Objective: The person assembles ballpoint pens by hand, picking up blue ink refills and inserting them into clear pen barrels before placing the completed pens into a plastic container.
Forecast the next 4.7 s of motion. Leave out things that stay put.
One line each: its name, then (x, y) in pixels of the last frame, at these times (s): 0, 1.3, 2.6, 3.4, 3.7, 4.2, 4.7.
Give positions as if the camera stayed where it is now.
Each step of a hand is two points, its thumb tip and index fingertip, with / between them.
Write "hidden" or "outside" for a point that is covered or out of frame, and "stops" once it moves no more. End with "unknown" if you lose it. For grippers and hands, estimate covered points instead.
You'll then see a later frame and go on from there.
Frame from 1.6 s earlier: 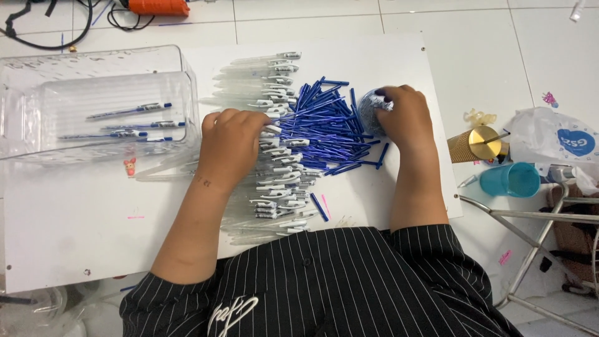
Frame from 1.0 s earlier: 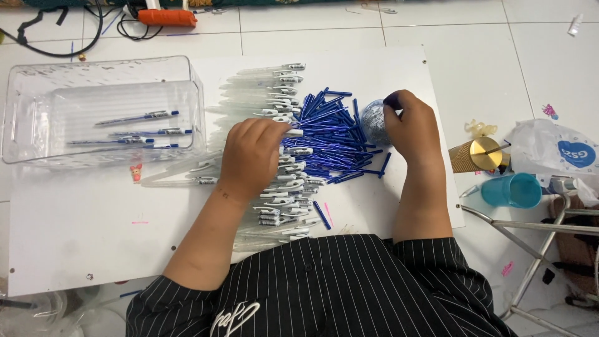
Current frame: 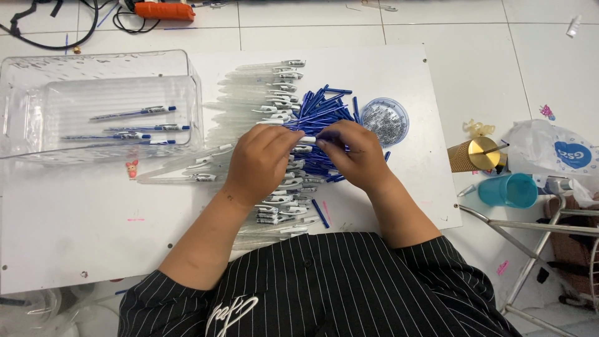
clear pen barrel with white clip: (299, 140) (279, 125) (261, 118) (281, 136) (282, 137) (286, 148) (288, 152)
short blue pen plunger: hidden hidden hidden (335, 113) (324, 123) (319, 141) hidden
left hand: (288, 140)/(301, 133) (274, 127)/(284, 119) (252, 121)/(263, 108) (279, 138)/(288, 124) (279, 141)/(290, 127) (286, 155)/(288, 133) (288, 155)/(296, 140)
right hand: (322, 140)/(318, 134) (375, 113)/(367, 114) (366, 94)/(367, 89) (354, 115)/(353, 106) (348, 124)/(344, 116) (324, 134)/(320, 141) (325, 132)/(320, 165)

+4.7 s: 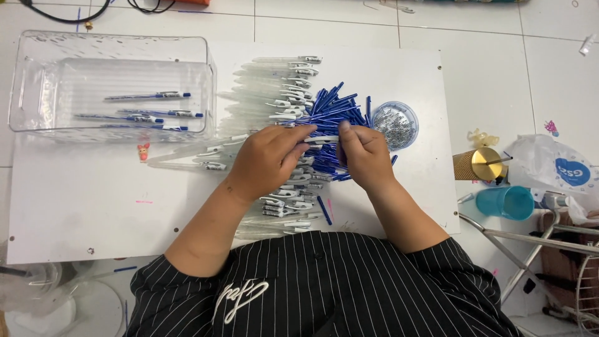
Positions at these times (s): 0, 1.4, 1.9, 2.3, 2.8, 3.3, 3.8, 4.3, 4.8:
clear pen barrel with white clip: (307, 140) (151, 106) stops
clear pen barrel with white clip: hidden (280, 101) (311, 126) (298, 118) (284, 108) (283, 111) (289, 118) (300, 130) (311, 134)
short blue pen plunger: hidden hidden hidden hidden hidden hidden (332, 116) (331, 125) (353, 112)
left hand: (305, 144)/(315, 130) (273, 110)/(276, 103) (304, 128)/(316, 122) (295, 124)/(304, 117) (278, 109)/(284, 106) (278, 112)/(286, 108) (286, 117)/(292, 114) (298, 131)/(304, 125) (302, 147)/(314, 130)
right hand: (344, 124)/(336, 157) (396, 119)/(399, 113) (361, 117)/(359, 110) (346, 115)/(339, 101) (324, 119)/(322, 112) (352, 104)/(343, 101) (354, 114)/(345, 108) (344, 129)/(336, 121) (344, 118)/(346, 106)

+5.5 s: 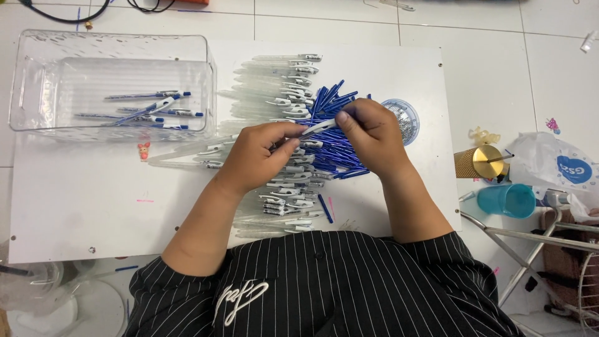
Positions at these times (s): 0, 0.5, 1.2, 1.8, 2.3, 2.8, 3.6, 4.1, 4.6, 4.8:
clear pen barrel with white clip: (305, 132) (161, 84) (145, 102) stops
clear pen barrel with white clip: hidden hidden hidden (280, 102) (290, 121) (291, 122) (304, 132) (308, 134) (295, 122) (294, 121)
short blue pen plunger: (337, 120) (191, 65) (179, 99) stops
left hand: (297, 140)/(307, 127) (153, 95)/(165, 78) (258, 113)/(269, 109) (266, 111)/(273, 106) (281, 124)/(292, 117) (280, 125)/(293, 117) (301, 136)/(309, 130) (305, 137)/(313, 132) (293, 129)/(298, 124) (292, 127)/(298, 122)
right hand: (339, 111)/(338, 121) (379, 111)/(377, 109) (388, 128)/(386, 116) (393, 116)/(391, 105) (377, 120)/(374, 104) (364, 137)/(360, 121) (360, 117)/(354, 115) (346, 124)/(343, 119) (362, 127)/(359, 118) (374, 116)/(369, 107)

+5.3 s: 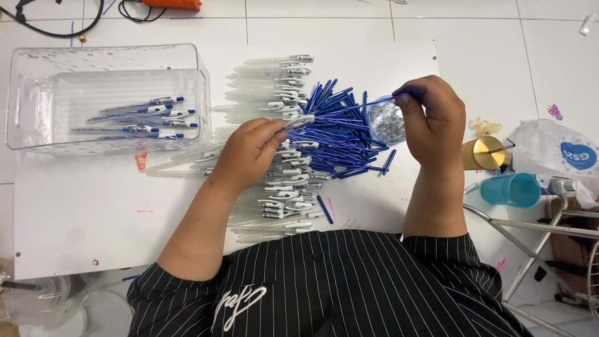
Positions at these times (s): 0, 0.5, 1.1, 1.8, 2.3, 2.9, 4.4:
clear pen barrel with white clip: (286, 125) (287, 126) (288, 131) (289, 132) (291, 133) (299, 139) hidden
short blue pen plunger: hidden hidden hidden (349, 120) (335, 126) (330, 133) hidden
left hand: (284, 133)/(290, 126) (284, 133)/(290, 126) (285, 136)/(290, 131) (287, 136)/(294, 128) (287, 138)/(295, 131) (293, 144)/(298, 137) (262, 140)/(264, 136)
right hand: (400, 89)/(397, 94) (343, 142)/(339, 126) (354, 143)/(350, 128) (365, 125)/(362, 112) (355, 125)/(351, 116) (332, 130)/(329, 128) (386, 121)/(388, 115)

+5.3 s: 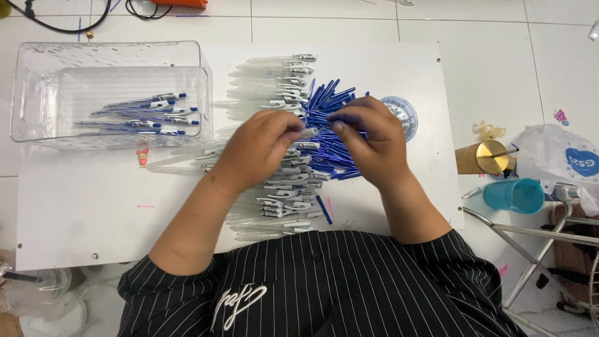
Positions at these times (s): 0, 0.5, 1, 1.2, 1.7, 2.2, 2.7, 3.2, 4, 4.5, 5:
clear pen barrel with white clip: (299, 136) (302, 137) (274, 119) (272, 119) (269, 118) (278, 119) (287, 127) (283, 120) (284, 123) (289, 135) (289, 136)
thin blue ink refill: hidden hidden hidden hidden (313, 113) (338, 62) (320, 94) hidden hidden hidden hidden
short blue pen plunger: hidden hidden hidden hidden hidden hidden hidden hidden (347, 86) (325, 112) (323, 112)
left hand: (298, 134)/(303, 131) (297, 135)/(306, 129) (278, 124)/(277, 112) (279, 122)/(276, 109) (281, 123)/(276, 109) (278, 125)/(288, 117) (287, 131)/(296, 126) (282, 127)/(291, 118) (283, 129)/(291, 121) (291, 135)/(304, 133) (290, 147)/(305, 126)
right hand: (334, 121)/(330, 116) (325, 122)/(320, 118) (324, 86)/(322, 77) (321, 85)/(325, 83) (311, 87)/(324, 90) (359, 34)/(357, 38) (335, 75)/(332, 78) (339, 87)/(329, 80) (351, 95)/(340, 87) (310, 125)/(309, 116) (329, 119)/(326, 105)

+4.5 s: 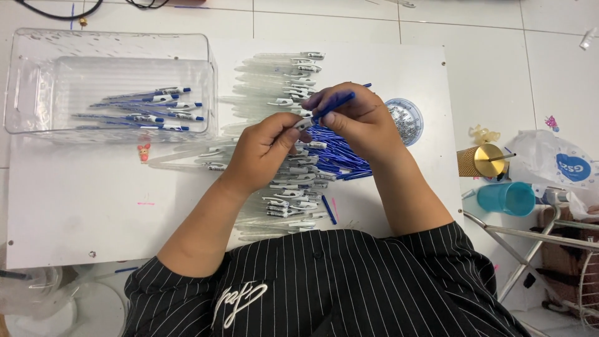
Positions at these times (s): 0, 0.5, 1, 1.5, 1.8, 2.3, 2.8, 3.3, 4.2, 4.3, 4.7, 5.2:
clear pen barrel with white clip: (297, 127) (296, 129) (297, 129) (296, 129) (297, 131) (299, 137) (304, 128) (305, 128) (197, 89) (140, 90) hidden hidden
short blue pen plunger: (335, 105) (331, 105) (326, 114) (322, 115) hidden hidden hidden (352, 115) (243, 80) (183, 84) hidden hidden
left hand: (299, 128)/(312, 126) (297, 139)/(313, 119) (296, 141)/(302, 103) (297, 137)/(302, 109) (297, 140)/(296, 125) (299, 143)/(297, 131) (306, 148)/(297, 121) (291, 134)/(297, 134) (173, 97)/(191, 83) (125, 103)/(135, 90) (190, 90)/(204, 75) (257, 98)/(262, 99)
right hand: (320, 118)/(318, 108) (338, 112)/(334, 98) (329, 110)/(320, 104) (326, 110)/(322, 110) (330, 105)/(324, 116) (330, 106)/(337, 139) (342, 100)/(342, 132) (357, 102)/(346, 115) (401, 84)/(380, 93) (406, 88)/(395, 104) (403, 97)/(403, 102) (396, 122)/(398, 109)

